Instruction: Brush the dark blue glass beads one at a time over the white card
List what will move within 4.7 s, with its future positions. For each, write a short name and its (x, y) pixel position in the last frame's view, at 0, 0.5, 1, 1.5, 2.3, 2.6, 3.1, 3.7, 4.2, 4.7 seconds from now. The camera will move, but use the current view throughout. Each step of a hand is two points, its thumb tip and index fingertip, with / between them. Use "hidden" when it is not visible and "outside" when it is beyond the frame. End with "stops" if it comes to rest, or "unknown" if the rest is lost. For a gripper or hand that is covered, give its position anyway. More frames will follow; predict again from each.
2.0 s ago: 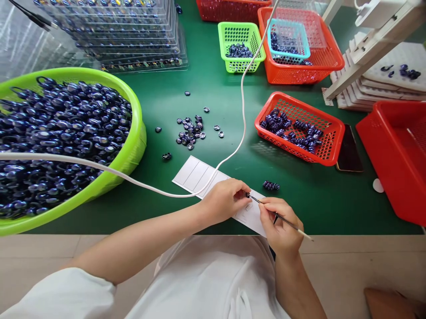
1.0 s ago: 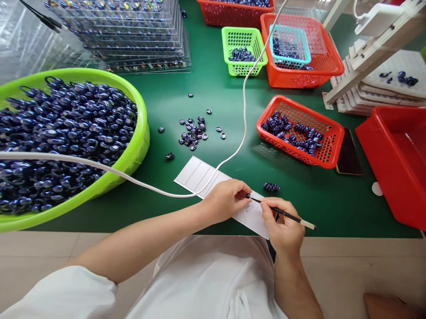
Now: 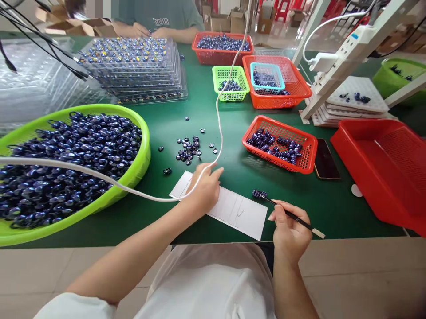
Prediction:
black tweezers with pale end: (295, 217) (292, 214) (293, 214) (276, 210) (271, 207) (282, 209) (292, 209) (288, 210) stops
dark blue glass bead: hidden hidden (261, 191) hidden hidden (231, 211) (238, 205) (247, 197) stops
left hand: (217, 179)/(224, 169) (252, 192)/(257, 192) (253, 192)/(260, 191) (222, 212)/(238, 212) (225, 226)/(242, 212) (228, 215)/(240, 207) (251, 203)/(248, 200) (251, 202)/(249, 200) (250, 203)/(251, 196) (247, 205)/(250, 199)
right hand: (279, 206)/(283, 206) (282, 206)/(281, 206) (281, 207)/(282, 206) (263, 206)/(265, 206) (256, 204)/(261, 207) (268, 205)/(273, 206) (281, 203)/(288, 205) (278, 205)/(286, 207) (277, 206)/(286, 207) (272, 206)/(281, 208)

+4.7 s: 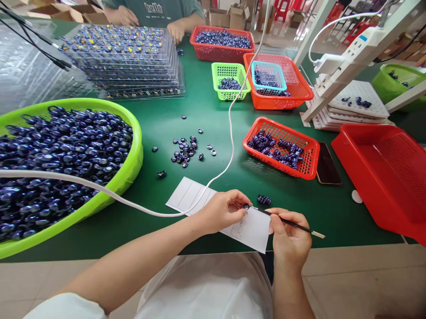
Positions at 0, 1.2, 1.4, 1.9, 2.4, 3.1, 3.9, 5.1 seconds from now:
black tweezers with pale end: (289, 222) (292, 221) (291, 223) (284, 227) (283, 226) (279, 229) (281, 226) (305, 229)
dark blue glass bead: (246, 206) (245, 207) (246, 207) (246, 208) (246, 208) (246, 207) (245, 207) (203, 165)
left hand: (247, 213)/(250, 207) (249, 212)/(250, 208) (249, 214)/(248, 206) (248, 214)/(250, 207) (248, 214)/(250, 207) (248, 213)/(248, 205) (247, 212)/(250, 204) (258, 198)/(265, 202)
right hand: (273, 216)/(283, 217) (278, 214)/(287, 216) (275, 215)/(285, 218) (265, 221)/(272, 221) (263, 221)/(270, 220) (260, 222)/(263, 222) (260, 220)/(264, 219) (290, 219)/(295, 222)

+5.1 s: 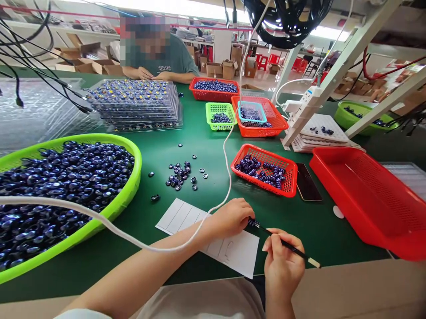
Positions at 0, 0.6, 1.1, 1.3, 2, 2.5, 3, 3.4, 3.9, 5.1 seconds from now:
black tweezers with pale end: (288, 245) (271, 239) (259, 235) (259, 234) (273, 238) (278, 237) (278, 239) (277, 239) (278, 239) (270, 246)
dark blue glass bead: (251, 222) (234, 234) (218, 247) (218, 246) (228, 231) (235, 221) (237, 224) (236, 225) (237, 226) (237, 229)
left hand: (246, 218)/(253, 222) (223, 226)/(234, 228) (218, 255)/(232, 250) (220, 255)/(230, 250) (215, 244)/(231, 241) (237, 226)/(243, 221) (243, 229)/(243, 223) (240, 231)/(239, 227) (242, 233)/(245, 223) (240, 233)/(240, 227)
right hand: (275, 236)/(280, 239) (255, 234)/(258, 233) (243, 235)/(249, 238) (242, 235)/(249, 238) (259, 235)/(265, 236) (266, 230)/(273, 233) (265, 232)/(272, 234) (264, 232)/(272, 235) (265, 232)/(272, 235) (252, 239)/(257, 239)

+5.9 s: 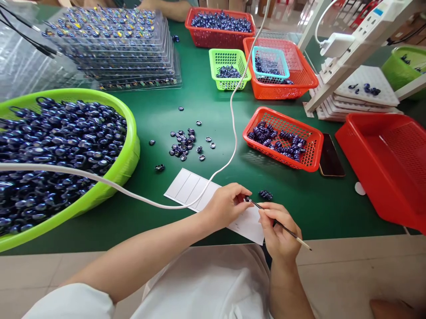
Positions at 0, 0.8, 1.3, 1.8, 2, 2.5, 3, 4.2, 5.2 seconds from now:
black tweezers with pale end: (281, 224) (280, 219) (279, 217) (308, 219) (313, 220) (310, 219) (275, 213) (291, 212) (295, 216)
dark blue glass bead: hidden hidden hidden hidden hidden (261, 190) hidden (232, 209) (249, 197)
left hand: (250, 203)/(250, 197) (249, 206)/(250, 199) (248, 206)/(251, 199) (199, 164)/(202, 148) (251, 196)/(257, 187) (257, 191)/(264, 186) (225, 225)/(240, 223) (230, 212)/(240, 208) (251, 202)/(255, 185)
right hand: (261, 215)/(264, 215) (263, 212)/(264, 213) (264, 209)/(262, 208) (294, 207)/(295, 207) (297, 208)/(299, 209) (295, 207)/(299, 209) (257, 212)/(258, 213) (277, 207)/(276, 208) (278, 208)/(284, 210)

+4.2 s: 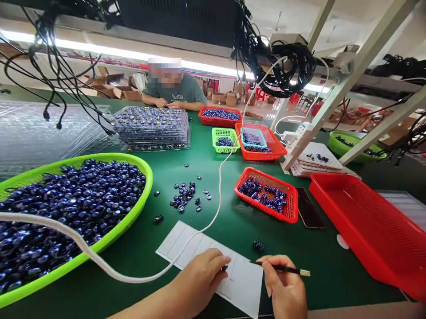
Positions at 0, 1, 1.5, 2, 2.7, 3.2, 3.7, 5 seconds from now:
black tweezers with pale end: (280, 268) (285, 273) (280, 276) (275, 274) (274, 275) (267, 278) (261, 280) (274, 276)
dark blue glass bead: (224, 268) (241, 251) (239, 255) (239, 255) (239, 257) (239, 255) (239, 251) (239, 254)
left hand: (222, 272)/(232, 266) (243, 258)/(246, 238) (238, 258)/(249, 238) (236, 259)/(250, 240) (235, 259)/(250, 241) (234, 262)/(251, 248) (236, 258)/(249, 240) (238, 260)/(249, 239)
right hand: (266, 261)/(268, 266) (268, 263)/(275, 267) (261, 268)/(266, 269) (257, 267)/(261, 267) (256, 269)/(260, 266) unknown

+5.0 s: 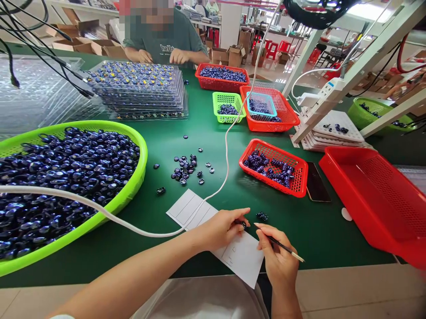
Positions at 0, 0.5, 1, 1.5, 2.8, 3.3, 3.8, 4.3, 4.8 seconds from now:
black tweezers with pale end: (277, 243) (309, 246) (305, 244) hidden (263, 241) (267, 240) (290, 235) (294, 241) (288, 244)
dark blue glass bead: hidden hidden (263, 213) hidden hidden hidden hidden (248, 224) (247, 225)
left hand: (242, 228)/(253, 210) (217, 197)/(224, 185) (260, 219)/(263, 213) (255, 211)/(258, 212) (213, 265)/(233, 255) (216, 259)/(234, 253) (251, 233)/(249, 240) (254, 234)/(252, 216) (248, 232)/(255, 216)
right hand: (259, 235)/(260, 231) (294, 232)/(294, 232) (292, 234)/(289, 231) unknown

